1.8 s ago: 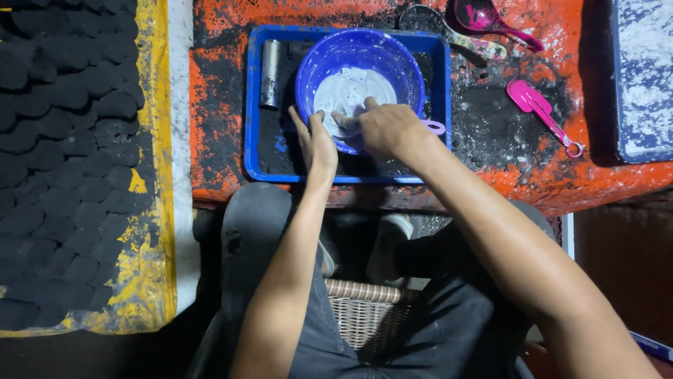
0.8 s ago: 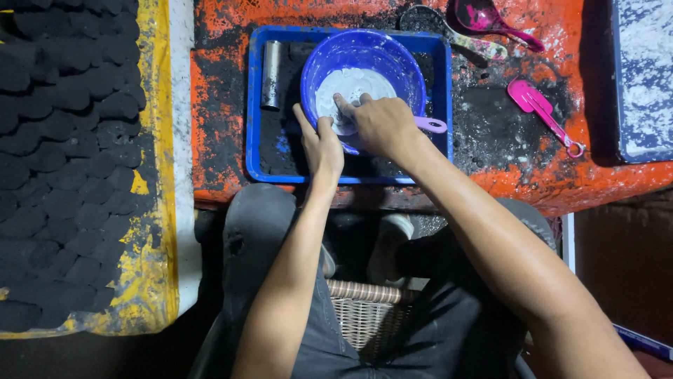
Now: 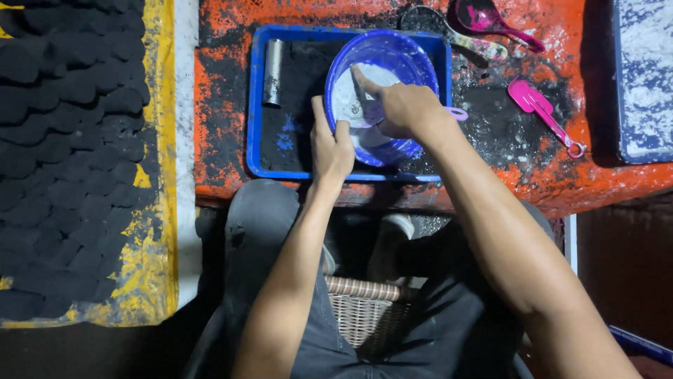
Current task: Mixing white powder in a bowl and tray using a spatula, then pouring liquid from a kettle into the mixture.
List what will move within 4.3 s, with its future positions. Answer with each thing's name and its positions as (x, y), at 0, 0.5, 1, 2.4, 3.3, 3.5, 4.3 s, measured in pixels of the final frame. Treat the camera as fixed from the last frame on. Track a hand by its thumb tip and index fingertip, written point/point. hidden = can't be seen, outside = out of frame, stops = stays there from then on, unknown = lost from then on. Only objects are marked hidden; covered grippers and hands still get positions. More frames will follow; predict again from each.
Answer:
lilac plastic spatula: (410, 113) (403, 111) (391, 119) (385, 80) (387, 90) (387, 86) (378, 94)
left hand: (338, 120)/(315, 96) (332, 119)/(308, 103) (327, 117)/(302, 103) (328, 106)/(305, 100) (334, 116)/(324, 88) (334, 115)/(325, 86) (330, 97)/(327, 80)
right hand: (391, 119)/(349, 65) (382, 116)/(385, 112) (361, 132)/(351, 82) (387, 88)/(384, 64) (395, 83)/(385, 94) (380, 84)/(382, 80) (372, 94)/(371, 90)

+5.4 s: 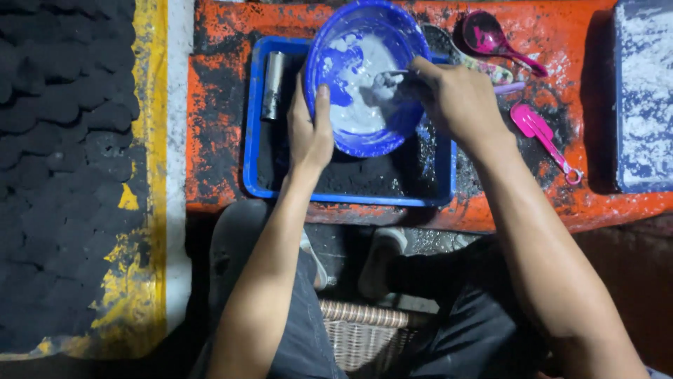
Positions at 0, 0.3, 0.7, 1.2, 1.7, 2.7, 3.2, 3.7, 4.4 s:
lilac plastic spatula: (436, 82) (427, 84) (438, 79) (425, 86) (432, 81) (427, 89) (427, 88) (408, 88) (406, 99)
right hand: (411, 86)/(414, 82) (393, 89)/(409, 97) (408, 84)/(432, 93) (414, 88)/(422, 90) (402, 89)/(428, 95) (406, 85)/(405, 73) (382, 95)/(407, 88) (388, 93)/(397, 83) (396, 108)/(387, 87)

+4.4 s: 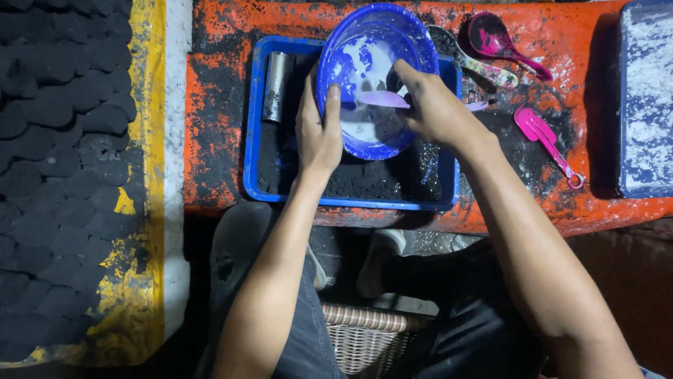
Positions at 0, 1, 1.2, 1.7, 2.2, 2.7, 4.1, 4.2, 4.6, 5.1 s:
blue plastic mixing bowl: (377, 81) (380, 85) (381, 86) (386, 93) (387, 106) (400, 104) (371, 88) stops
lilac plastic spatula: (412, 102) (421, 94) (423, 95) (439, 85) (449, 124) (468, 126) (427, 93) (425, 82) (424, 79) (390, 98)
left hand: (333, 90)/(317, 67) (333, 91)/(320, 70) (335, 90)/(321, 70) (341, 95)/(333, 73) (346, 104)/(339, 84) (353, 105)/(347, 83) (328, 92)/(315, 70) (333, 94)/(320, 70) (341, 107)/(328, 68) (336, 114)/(319, 76)
right hand: (401, 111)/(393, 90) (416, 99)/(414, 84) (411, 99)/(409, 78) (424, 69)/(433, 67) (409, 124)/(409, 121) (429, 140)/(439, 135) (412, 97)/(416, 76) (402, 78)/(410, 69) (415, 68)/(422, 65) (399, 98)/(394, 84)

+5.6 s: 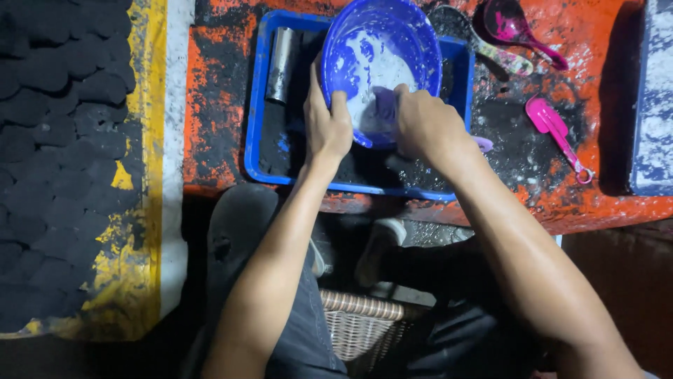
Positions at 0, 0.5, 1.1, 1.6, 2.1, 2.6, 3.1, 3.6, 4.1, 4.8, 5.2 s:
blue plastic mixing bowl: (381, 71) (380, 70) (388, 73) (390, 79) (386, 74) (381, 75) (383, 86) (384, 87) (383, 86) (379, 72) (382, 72)
lilac plastic spatula: (421, 120) (426, 92) (455, 98) (437, 103) (480, 69) (442, 70) (453, 111) (428, 125) (409, 137) (429, 54) (444, 49)
left hand: (334, 90)/(315, 64) (340, 98)/(322, 65) (346, 102)/(332, 64) (346, 99)/(335, 59) (333, 92)/(318, 63) (339, 95)/(324, 54) (339, 99)/(331, 61) (343, 103)/(332, 61) (341, 101)/(333, 62) (329, 71)/(309, 69) (332, 72)/(311, 68)
right hand: (406, 119)/(406, 108) (416, 85)/(409, 72) (429, 102)/(436, 91) (425, 86)/(426, 86) (460, 52)/(461, 54) (438, 63)/(433, 52) (421, 108)/(431, 123) (419, 130)/(419, 142) (388, 135)/(386, 143) (419, 48)/(420, 38) (422, 46)/(437, 32)

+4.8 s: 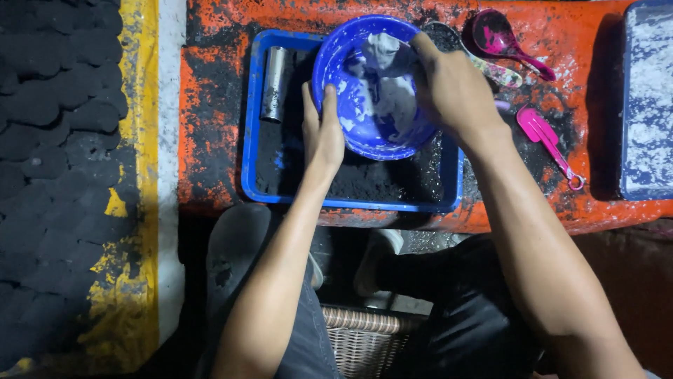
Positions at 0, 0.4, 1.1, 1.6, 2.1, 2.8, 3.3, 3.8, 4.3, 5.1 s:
lilac plastic spatula: (426, 69) (441, 65) (447, 64) (450, 67) (430, 69) (442, 71) (433, 74) (425, 82) (433, 83) (414, 102)
left hand: (327, 88)/(305, 84) (330, 89)/(307, 83) (331, 89)/(309, 82) (332, 88)/(309, 81) (334, 89)/(326, 76) (334, 88)/(327, 74) (336, 90)/(336, 78) (336, 89)/(336, 78) (335, 88)/(335, 78) (338, 99)/(328, 87)
right hand: (416, 64)/(417, 53) (419, 62)/(434, 49) (432, 69)/(439, 60) (411, 68)/(432, 67) (423, 70)/(422, 75) (394, 66)/(431, 84) (393, 74)/(406, 64) (411, 96)/(412, 74) (410, 91)/(418, 73) (409, 93)/(395, 62)

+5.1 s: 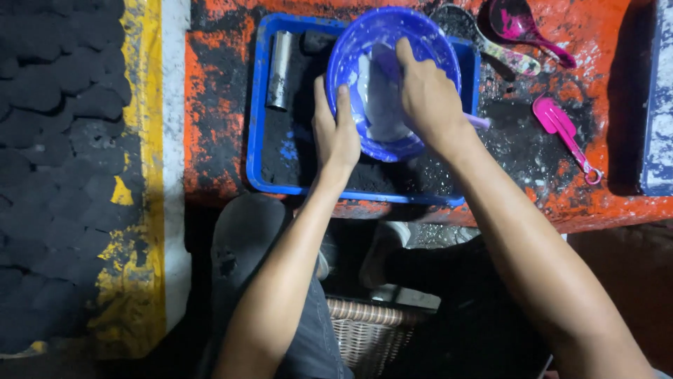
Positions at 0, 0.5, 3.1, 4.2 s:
blue plastic mixing bowl: (392, 83) (403, 98) hidden (401, 89)
lilac plastic spatula: (423, 89) (450, 133) (493, 41) (441, 96)
left hand: (342, 87)/(333, 73) (351, 90)/(346, 71) unknown
right hand: (417, 80)/(403, 47) (416, 116)/(412, 108) (538, 63)/(549, 53) (438, 106)/(432, 110)

